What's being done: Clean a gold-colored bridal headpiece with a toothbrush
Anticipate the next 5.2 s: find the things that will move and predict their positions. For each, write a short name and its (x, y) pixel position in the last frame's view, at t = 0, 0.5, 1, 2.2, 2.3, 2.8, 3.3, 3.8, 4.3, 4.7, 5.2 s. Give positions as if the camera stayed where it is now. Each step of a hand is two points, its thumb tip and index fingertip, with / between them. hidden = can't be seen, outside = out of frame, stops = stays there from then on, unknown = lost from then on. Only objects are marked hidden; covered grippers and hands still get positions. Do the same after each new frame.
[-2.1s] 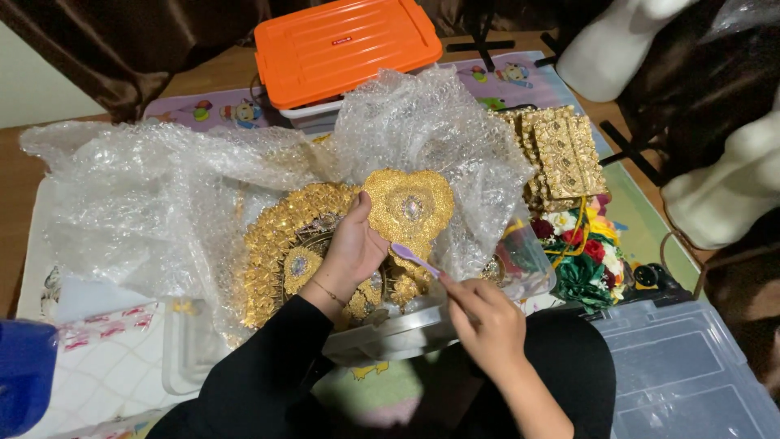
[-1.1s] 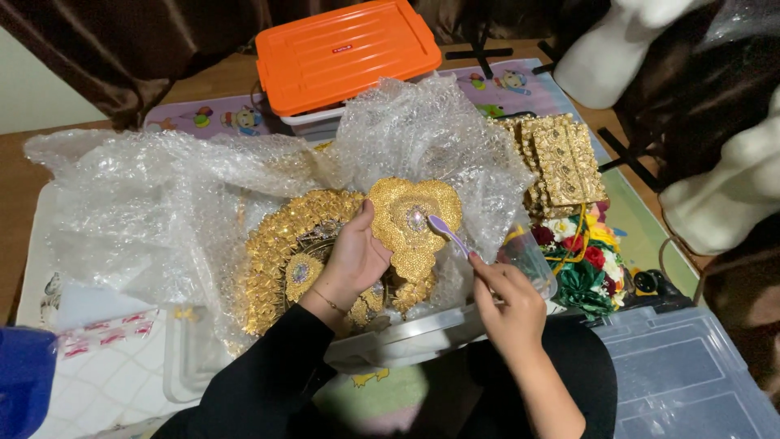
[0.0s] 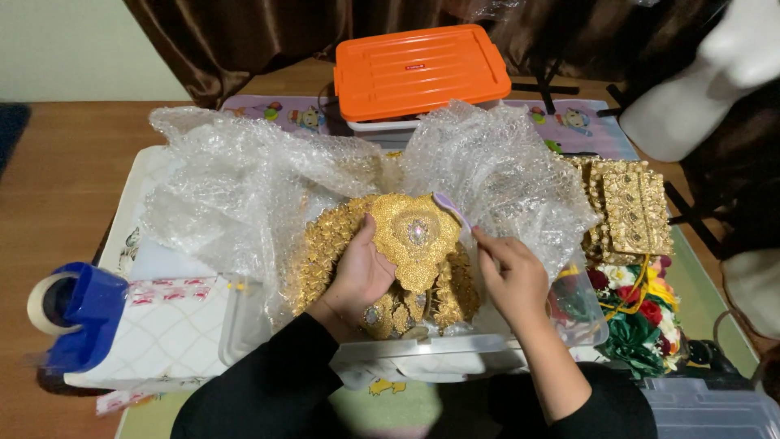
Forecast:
gold flower-shaped jeweled headpiece: (416, 235) (427, 245) (434, 254) (425, 249) (425, 248) (417, 247) (418, 245) (418, 246) (421, 249) (426, 250) (429, 253)
purple toothbrush: (462, 219) (467, 220) (455, 225) (445, 237) (433, 250) (439, 253) (442, 259) (458, 250) (474, 235) (467, 234) (458, 233)
left hand: (368, 211)/(367, 219) (384, 217)/(380, 221) (392, 219)/(385, 226) (380, 219)/(373, 223) (381, 220)/(375, 223) (377, 225)/(370, 227) (403, 231)/(369, 225) (403, 228)/(368, 225) (408, 232)/(374, 225) (414, 234)/(381, 224) (418, 238)/(384, 227)
right hand: (481, 252)/(475, 235) (486, 253)/(478, 236) (477, 258)/(468, 241) (469, 269)/(459, 253) (455, 281)/(447, 267) (466, 283)/(458, 269) (473, 284)/(466, 272) (485, 271)/(476, 260) (495, 264)/(490, 252) (487, 263)/(482, 250) (482, 265)/(476, 251)

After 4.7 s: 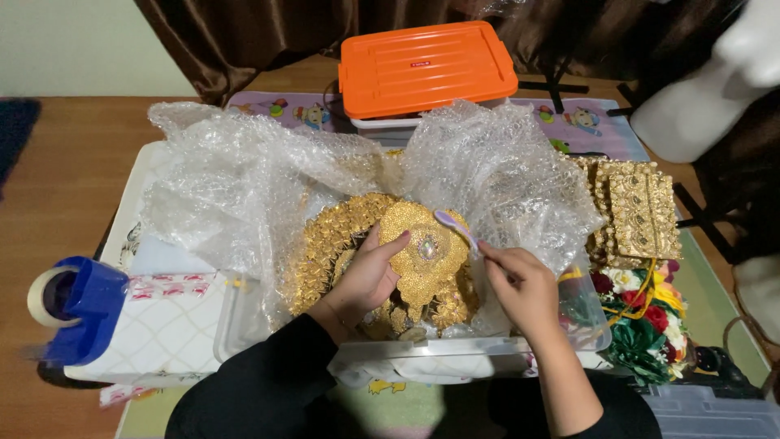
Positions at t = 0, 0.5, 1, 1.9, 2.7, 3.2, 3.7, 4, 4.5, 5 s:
gold flower-shaped jeweled headpiece: (424, 250) (427, 253) (430, 263) (432, 265) (434, 201) (426, 187) stops
purple toothbrush: (466, 234) (457, 233) (447, 232) (433, 243) (433, 237) (443, 234) (456, 236) (464, 233) (462, 238) (458, 243)
left hand: (411, 233)/(379, 223) (415, 238)/(382, 226) (422, 245)/(393, 227) (424, 248)/(401, 225) (387, 178)/(400, 191) (371, 172)/(387, 188) (366, 169)/(387, 189) (369, 166)/(393, 188) (371, 172)/(395, 190) (371, 169)/(399, 186)
right hand: (486, 264)/(481, 250) (481, 266)/(475, 251) (472, 266)/(462, 248) (457, 274)/(448, 258) (461, 275)/(445, 251) (474, 276)/(459, 248) (476, 264)/(472, 249) (485, 261)/(485, 251) (486, 266)/(484, 258) (487, 271)/(485, 264)

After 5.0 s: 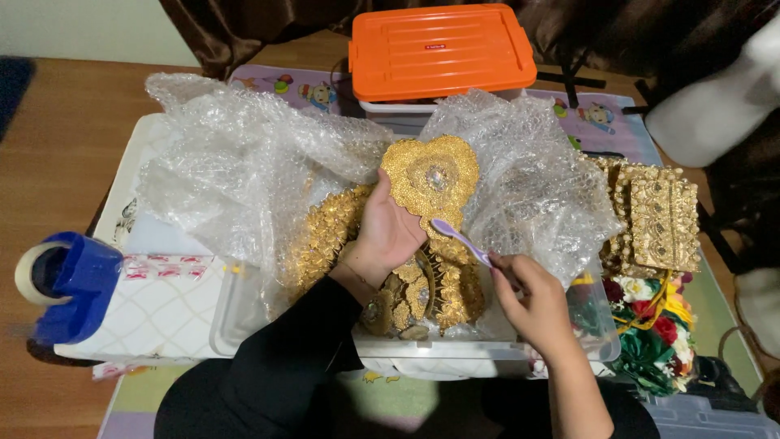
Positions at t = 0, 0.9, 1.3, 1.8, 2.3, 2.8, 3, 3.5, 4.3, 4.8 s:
gold flower-shaped jeweled headpiece: (433, 182) (434, 180) (435, 187) (438, 199) (432, 206) (430, 210) (429, 208) (443, 214) (507, 228) (562, 242)
purple toothbrush: (467, 244) (482, 244) (479, 244) (480, 240) (478, 240) (475, 244) (493, 233) (509, 236) (560, 272) (601, 274)
left hand: (383, 162)/(409, 180) (380, 162)/(408, 183) (385, 155)/(412, 180) (386, 177)/(397, 203) (381, 182)/(388, 209) (381, 185)/(385, 210) (380, 182)/(386, 209) (395, 185)/(396, 213) (471, 182)/(469, 214) (523, 198)/(548, 217)
right hand: (494, 275)/(493, 267) (508, 273)/(511, 267) (503, 274)/(507, 270) (505, 269)/(507, 264) (503, 270)/(506, 268) (500, 274)/(503, 267) (515, 268)/(516, 261) (528, 274)/(529, 266) (575, 312)/(579, 301) (606, 317)/(615, 305)

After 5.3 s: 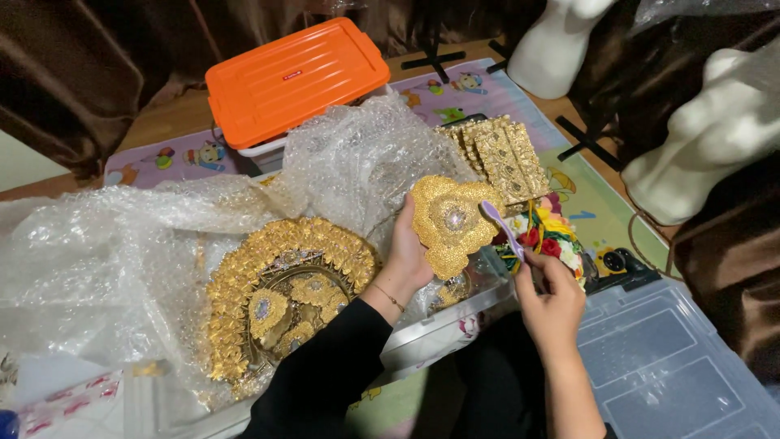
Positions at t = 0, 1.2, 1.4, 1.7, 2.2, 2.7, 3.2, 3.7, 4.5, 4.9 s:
gold flower-shaped jeweled headpiece: (452, 221) (461, 231) stops
purple toothbrush: (507, 230) (501, 220) (500, 221) (507, 219) (506, 219) (502, 226) (481, 227) (473, 221) (474, 223) (457, 236)
left hand: (397, 204)/(422, 210) (418, 199)/(416, 211) (422, 199)/(421, 210) (424, 201)/(422, 211) (421, 202)/(422, 210) (419, 202)/(419, 213) (418, 202)/(420, 215) (414, 205)/(419, 215) (411, 226)/(420, 226) (410, 215)/(419, 220)
right hand: (522, 267)/(524, 255) (514, 256)/(516, 245) (512, 259)/(513, 247) (518, 256)/(521, 246) (520, 258)/(519, 246) (517, 263)/(516, 251) (503, 264)/(500, 244) (501, 261)/(490, 236) (503, 267)/(492, 238) (491, 280)/(476, 249)

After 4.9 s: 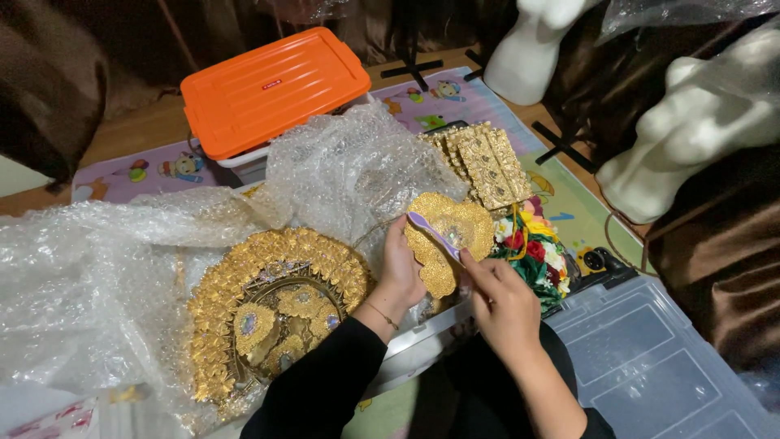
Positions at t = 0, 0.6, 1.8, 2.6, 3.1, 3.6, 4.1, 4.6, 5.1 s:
gold flower-shaped jeweled headpiece: (447, 239) (438, 230) (430, 220) (423, 217) (421, 215) (420, 214) (418, 215) (426, 218) (426, 221)
purple toothbrush: (442, 241) (453, 238) (439, 271) (445, 280) (444, 283) (451, 284) (451, 271) (470, 252) (472, 253)
left hand: (394, 222)/(403, 227) (402, 209)/(391, 230) (382, 210)/(386, 212) (377, 208)/(408, 199) (375, 208)/(397, 208) (372, 207)/(380, 216) (372, 211)/(377, 217) (380, 209)/(378, 220) (380, 209)/(378, 223)
right hand: (477, 283)/(461, 254) (487, 282)/(473, 252) (482, 311)/(462, 286) (486, 319)/(469, 297) (483, 319)/(468, 299) (490, 320)/(476, 298) (485, 307)/(475, 285) (498, 290)/(491, 270) (504, 293)/(496, 272)

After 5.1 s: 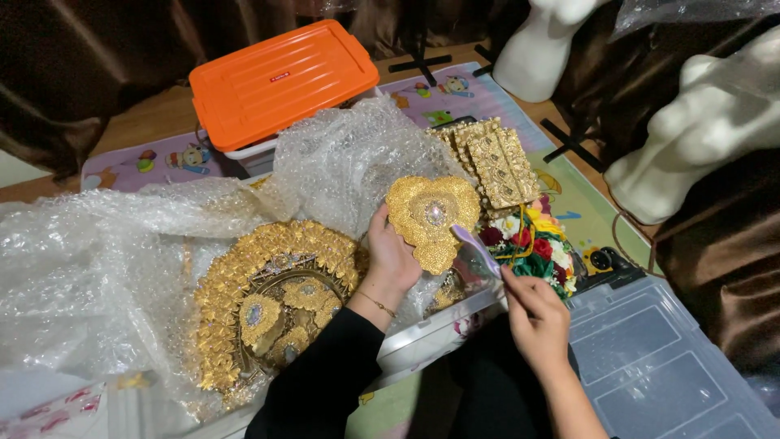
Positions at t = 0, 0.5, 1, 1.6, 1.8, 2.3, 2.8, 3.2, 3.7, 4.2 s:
gold flower-shaped jeweled headpiece: (434, 217) (435, 222) (436, 221) (441, 225) (443, 223) (442, 230) stops
purple toothbrush: (480, 250) (494, 233) (485, 230) (484, 224) (478, 227) (462, 227) (463, 227) (465, 227) (463, 229) (463, 235)
left hand: (389, 204)/(386, 218) (380, 212)/(403, 212) (382, 216)/(404, 217) (384, 213)/(398, 218) (383, 213)/(399, 216) (397, 201)/(399, 214) (427, 214)/(410, 225) (430, 217)/(413, 226) (436, 216)/(412, 227) (428, 216)/(410, 225)
right hand: (511, 292)/(504, 271) (518, 272)/(516, 254) (506, 271)/(505, 254) (510, 263)/(506, 244) (502, 265)/(500, 247) (494, 264)/(486, 244) (494, 263)/(487, 243) (497, 263)/(489, 245) (495, 263)/(487, 244) (492, 270)/(485, 251)

